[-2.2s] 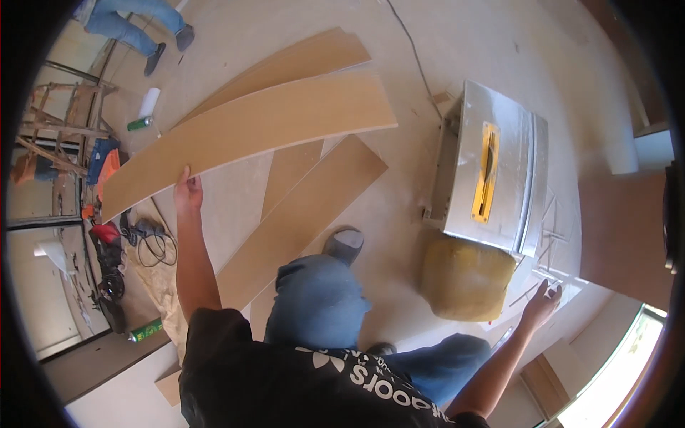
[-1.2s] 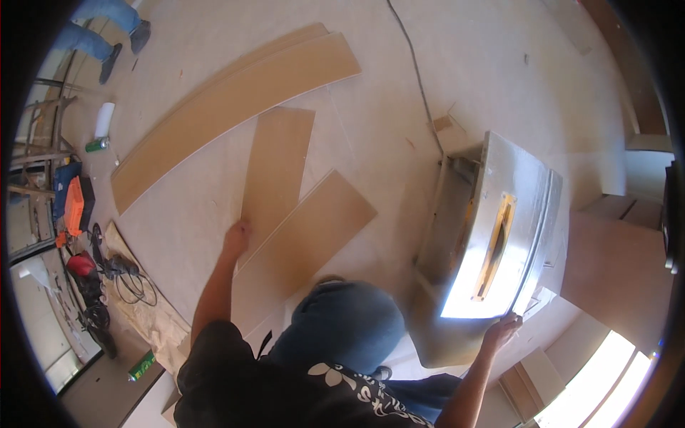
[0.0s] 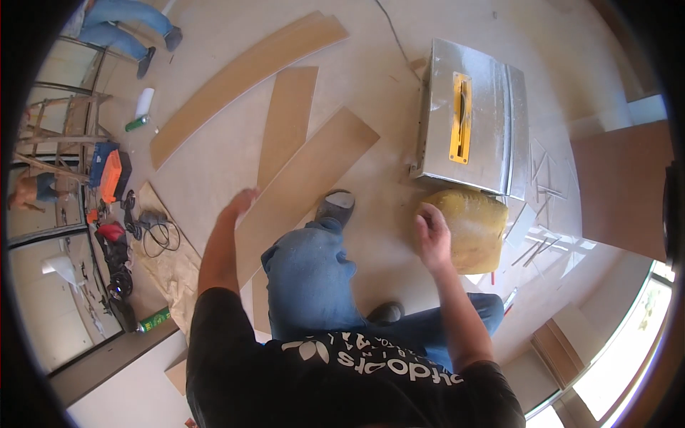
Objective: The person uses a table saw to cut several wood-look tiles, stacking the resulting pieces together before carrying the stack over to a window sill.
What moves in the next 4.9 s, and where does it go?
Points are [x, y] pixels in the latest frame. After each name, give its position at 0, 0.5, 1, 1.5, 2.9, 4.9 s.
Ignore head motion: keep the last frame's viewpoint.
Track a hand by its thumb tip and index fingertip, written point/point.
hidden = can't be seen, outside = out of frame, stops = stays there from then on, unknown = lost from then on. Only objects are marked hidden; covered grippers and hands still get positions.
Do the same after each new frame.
wood-look tile plank: [287, 201] [283, 217] [263, 188] [320, 93] [337, 51] [337, 56]
left hand: [258, 191]/[254, 193] [280, 196]/[268, 196] [234, 201]/[231, 206] [240, 98]/[231, 101] [244, 67]/[245, 63] [236, 69]/[236, 67]
right hand: [418, 219]/[423, 207] [418, 247]/[418, 239] [343, 209]/[352, 196] [286, 137]/[282, 135] [420, 73]/[424, 64] [421, 78]/[425, 64]

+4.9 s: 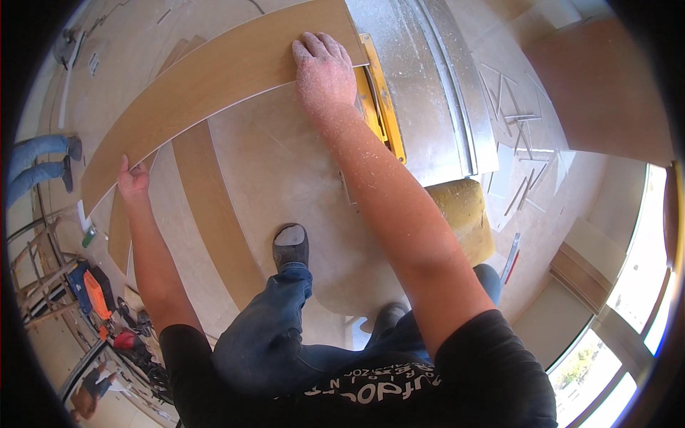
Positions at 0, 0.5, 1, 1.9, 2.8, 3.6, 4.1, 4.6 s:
wood-look tile plank: [203, 86] [200, 87] [201, 86] [201, 91] [205, 100] [209, 105] [207, 111] [208, 115]
left hand: [124, 156]/[124, 151] [123, 156]/[122, 152] [123, 158]/[121, 154] [124, 163]/[122, 157] [125, 169]/[124, 163] [126, 175]/[124, 168] [127, 178]/[125, 171] [127, 184]/[125, 176]

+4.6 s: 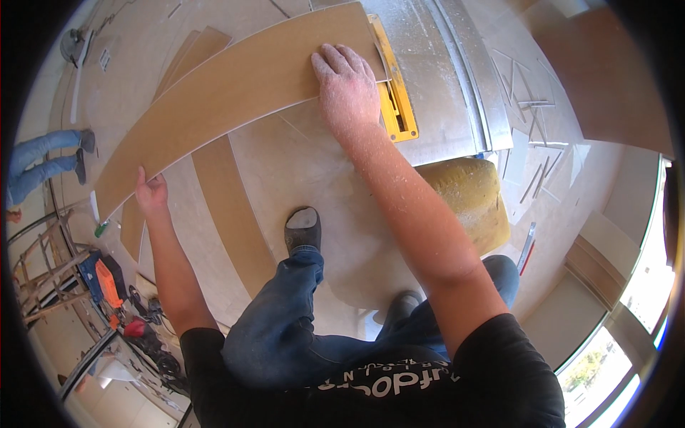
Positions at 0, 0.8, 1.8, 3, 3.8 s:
wood-look tile plank: [223, 96] [227, 101] [231, 112] [236, 122] [237, 128]
left hand: [141, 167]/[139, 160] [144, 173]/[141, 167] [146, 181]/[145, 174] [148, 190]/[149, 182] [149, 197]/[150, 187]
right hand: [328, 79]/[320, 56] [331, 89]/[325, 65] [340, 103]/[328, 78] [337, 115]/[331, 89] [341, 124]/[334, 98]

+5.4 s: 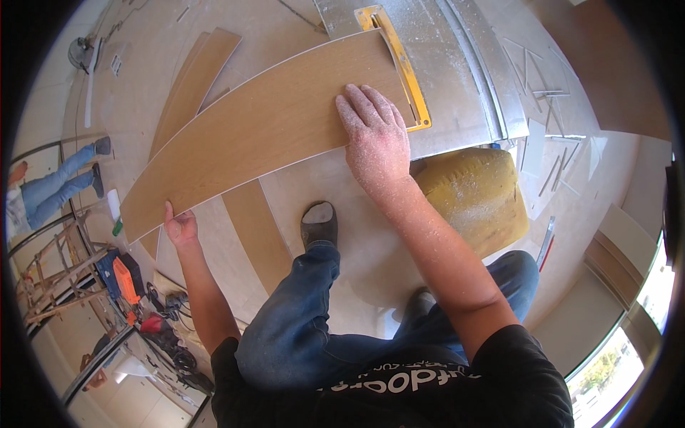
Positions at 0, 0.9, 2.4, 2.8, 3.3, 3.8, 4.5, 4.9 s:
wood-look tile plank: [255, 133] [254, 136] [158, 156] [154, 176] [167, 136] [169, 142] stops
wood-look tile plank: [254, 223] [254, 223] [254, 223] [254, 223] [254, 223] [251, 191] [263, 188] [255, 186]
left hand: [168, 203]/[167, 193] [168, 205]/[168, 196] [150, 257]/[149, 250] [167, 220]/[165, 216] [173, 171]/[174, 170] [246, 213]/[239, 219] [256, 211]/[248, 218] [249, 212]/[252, 219]
right hand: [355, 128]/[345, 101] [358, 131]/[346, 103] outside [499, 3]/[502, 1] [545, 85]/[543, 83] [539, 81]/[540, 81] [528, 75]/[531, 71] [528, 76]/[531, 73]

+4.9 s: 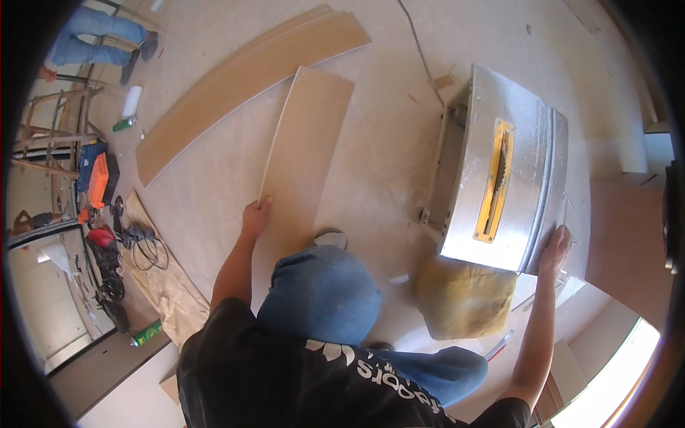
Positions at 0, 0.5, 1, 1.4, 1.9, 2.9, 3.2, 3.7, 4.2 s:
wood-look tile plank: [294, 182] [236, 145] [132, 112] [212, 48] [250, 70] [235, 97] [236, 101] [243, 100] [232, 112]
stack of wood-look tile planks: [236, 56] [236, 56] [236, 56] [236, 56] [236, 56] [207, 62] [207, 67] [213, 65] [188, 73]
left hand: [273, 201]/[269, 206] [207, 185]/[204, 187] [170, 67]/[168, 98] [217, 22]/[212, 42] [238, 83]/[237, 91] [257, 88]/[266, 98] [276, 77]/[283, 87] [273, 80]/[284, 91] [256, 79]/[275, 90]
right hand: [561, 230]/[563, 226] [566, 260]/[572, 258] outside outside [387, 20]/[398, 16] [298, 36]/[305, 28] [298, 36]/[303, 28] [294, 37]/[311, 34] [284, 30]/[298, 22]

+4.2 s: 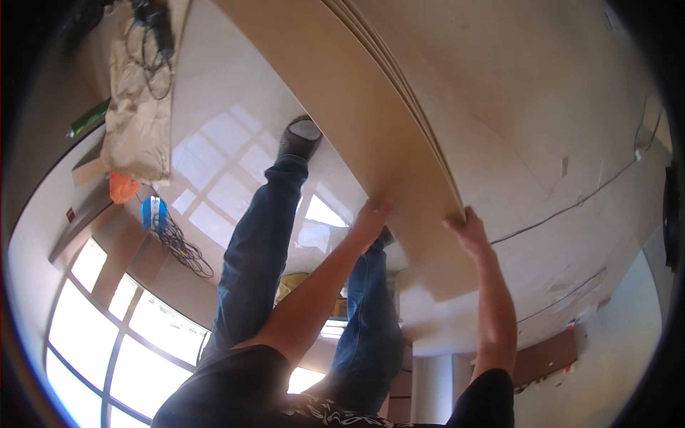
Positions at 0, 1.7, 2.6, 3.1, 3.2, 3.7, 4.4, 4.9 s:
wood-look tile plank: [359, 123] [315, 412] [207, 383] [221, 382] [220, 380] [220, 373] [236, 367] [232, 364]
stack of wood-look tile planks: [401, 91] outside [172, 383] [178, 383] [178, 381] [183, 375] [196, 371] [192, 369]
left hand: [388, 198]/[384, 194] [284, 265]/[324, 268] [245, 251]/[293, 266] [259, 246]/[306, 260] [253, 247]/[301, 262] [249, 246]/[296, 260] [260, 238]/[304, 247] [261, 236]/[304, 246]

